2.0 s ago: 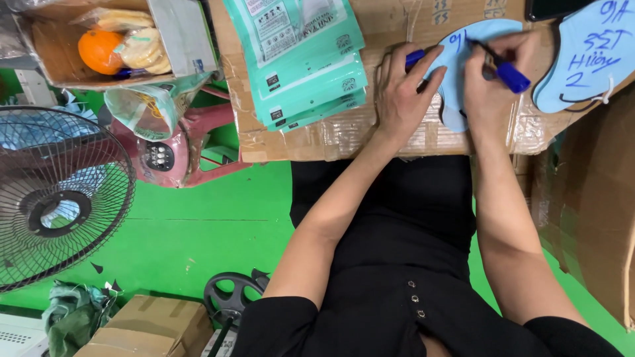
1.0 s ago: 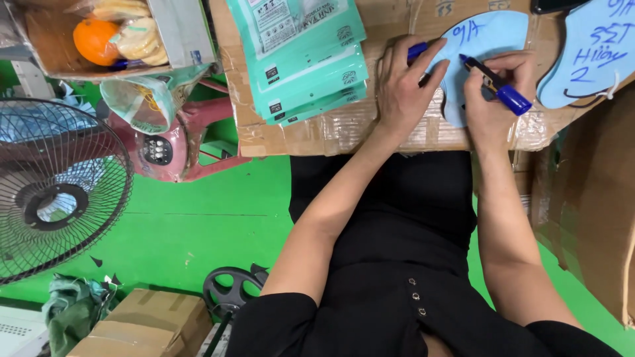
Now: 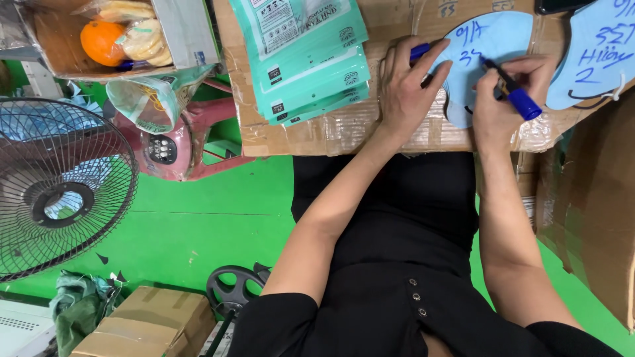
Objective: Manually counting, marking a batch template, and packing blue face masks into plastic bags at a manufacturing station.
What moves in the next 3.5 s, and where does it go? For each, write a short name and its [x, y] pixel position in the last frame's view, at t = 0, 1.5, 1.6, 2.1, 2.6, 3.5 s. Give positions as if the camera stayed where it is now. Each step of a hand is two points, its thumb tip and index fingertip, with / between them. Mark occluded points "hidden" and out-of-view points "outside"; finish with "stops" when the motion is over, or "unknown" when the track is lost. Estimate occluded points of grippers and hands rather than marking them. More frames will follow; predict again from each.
blue marker pen: [512, 89] [505, 104] [503, 104] [521, 104] [531, 100] [526, 95]
right hand: [495, 70]/[506, 74] [487, 89]/[498, 91] [485, 89]/[496, 91] [499, 82]/[513, 84] [510, 77]/[523, 83] [502, 74]/[517, 78]

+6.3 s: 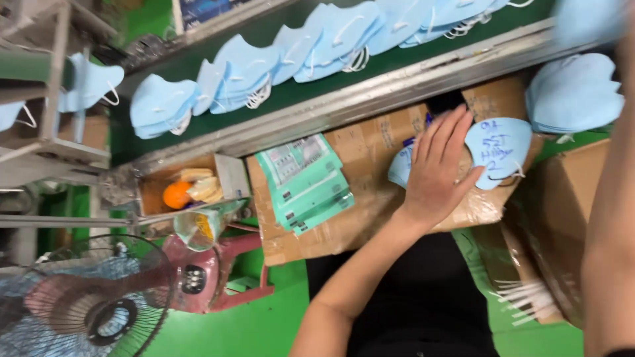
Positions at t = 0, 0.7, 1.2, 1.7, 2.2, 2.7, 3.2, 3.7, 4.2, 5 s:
stack of blue masks: [590, 22] [399, 213] [410, 204] [388, 186] [363, 215] [360, 208] [353, 173] [297, 189] [325, 203] [335, 155]
green printed plastic bag: [299, 166] [299, 166] [299, 166] [299, 166] [299, 166] [299, 166] [291, 175] [262, 185] [282, 166] [318, 150]
left hand: [482, 165]/[472, 119] [391, 222]/[381, 207] [405, 214]/[389, 195] [377, 210]/[362, 182] [367, 235]/[333, 199] [352, 226]/[334, 200] [292, 183]/[293, 180] [288, 186]/[287, 177] [287, 192]/[282, 189] [338, 189]/[334, 181]

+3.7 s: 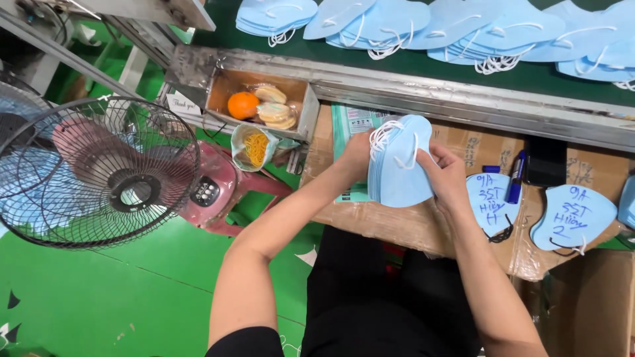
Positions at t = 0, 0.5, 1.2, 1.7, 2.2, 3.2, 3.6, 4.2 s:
stack of blue masks: [402, 161] [435, 190] [466, 148] [475, 200] [480, 234] hidden hidden hidden
green printed plastic bag: [357, 139] [423, 131] [440, 135] [453, 194] [481, 222] hidden hidden hidden
left hand: [387, 153]/[391, 143] [418, 159]/[418, 153] [451, 182]/[445, 173] [488, 209]/[499, 175] [446, 194]/[448, 189] outside outside outside
right hand: [418, 154]/[418, 142] [446, 174]/[461, 169] [468, 197]/[465, 191] [488, 227]/[498, 207] [548, 201]/[557, 192] outside outside unknown

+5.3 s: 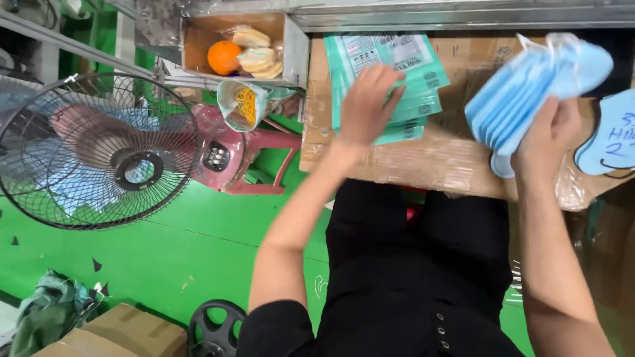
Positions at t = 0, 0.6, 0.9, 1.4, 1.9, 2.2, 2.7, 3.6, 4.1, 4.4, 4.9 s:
stack of blue masks: [531, 97] [430, 101] [455, 96] [464, 86] [476, 96] [505, 115] [488, 157] hidden hidden hidden hidden
stack of blue masks: hidden hidden hidden hidden hidden hidden hidden hidden hidden [625, 140] [488, 140]
green printed plastic bag: [387, 67] [381, 61] [418, 42] [429, 62] [482, 101] [499, 120] [501, 148] hidden hidden hidden hidden
left hand: [402, 90]/[399, 80] [398, 83]/[400, 74] [430, 119]/[428, 111] [430, 105]/[419, 93] [466, 156]/[477, 138] [470, 133]/[476, 112] [467, 122]/[461, 111] outside outside [568, 142]/[617, 108] [474, 157]/[463, 98]
right hand: [542, 95]/[539, 78] [443, 85]/[447, 77] [464, 83]/[478, 74] [476, 102]/[493, 83] [507, 117]/[528, 100] [508, 128]/[528, 117] [560, 107]/[576, 110] unknown

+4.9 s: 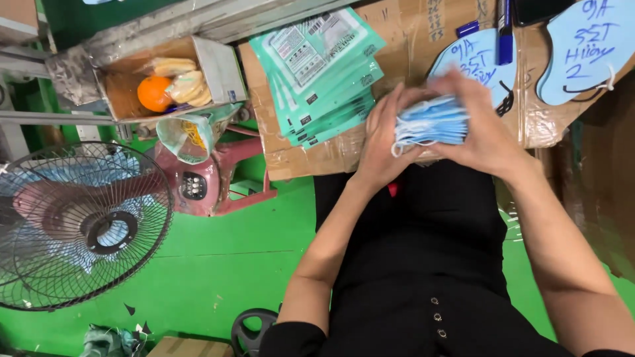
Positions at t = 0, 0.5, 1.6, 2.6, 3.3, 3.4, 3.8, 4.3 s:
stack of blue masks: [432, 123] [404, 128] [358, 66] [369, 100] [366, 52] [367, 47] [376, 108] [385, 128]
green printed plastic bag: [317, 55] [317, 55] [299, 65] [326, 50] [321, 43] [348, 42] [380, 94] [404, 96]
left hand: [425, 140]/[395, 85] [403, 148]/[378, 102] [332, 63]/[335, 57] [343, 119]/[338, 113] [343, 106]/[339, 94] [365, 113]/[366, 103] [352, 153]/[339, 137] [314, 128]/[310, 117]
right hand: [431, 146]/[461, 61] [397, 156]/[423, 81] [374, 43]/[372, 38] [374, 83]/[383, 66] [385, 104]/[385, 95] [389, 91]/[386, 78] [424, 100]/[442, 75] [475, 72]/[483, 55]

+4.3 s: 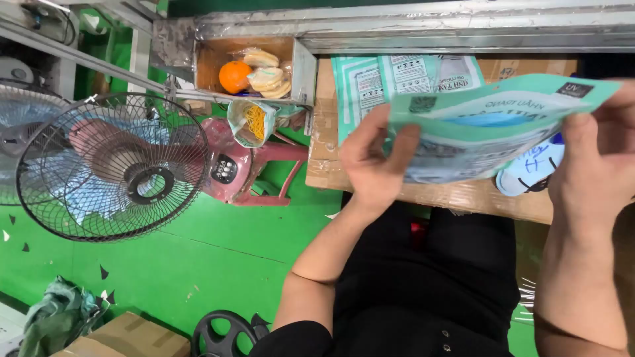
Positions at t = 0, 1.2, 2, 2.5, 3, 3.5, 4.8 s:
stack of blue masks: [476, 144] [503, 180] hidden hidden hidden hidden hidden
stack of blue masks: hidden hidden hidden outside [574, 106] [453, 156] [438, 117]
green printed plastic bag: [486, 127] [518, 161] hidden hidden hidden hidden hidden
green printed plastic bag: [432, 74] [432, 74] [432, 74] [432, 74] [432, 74] [432, 74] [417, 72]
left hand: [417, 126]/[421, 115] [476, 155]/[483, 142] [577, 60]/outside outside [523, 120]/[538, 94] [450, 175]/[430, 128] [412, 111]/[412, 104]
right hand: [571, 116]/[580, 105] [539, 147]/[545, 144] outside unknown

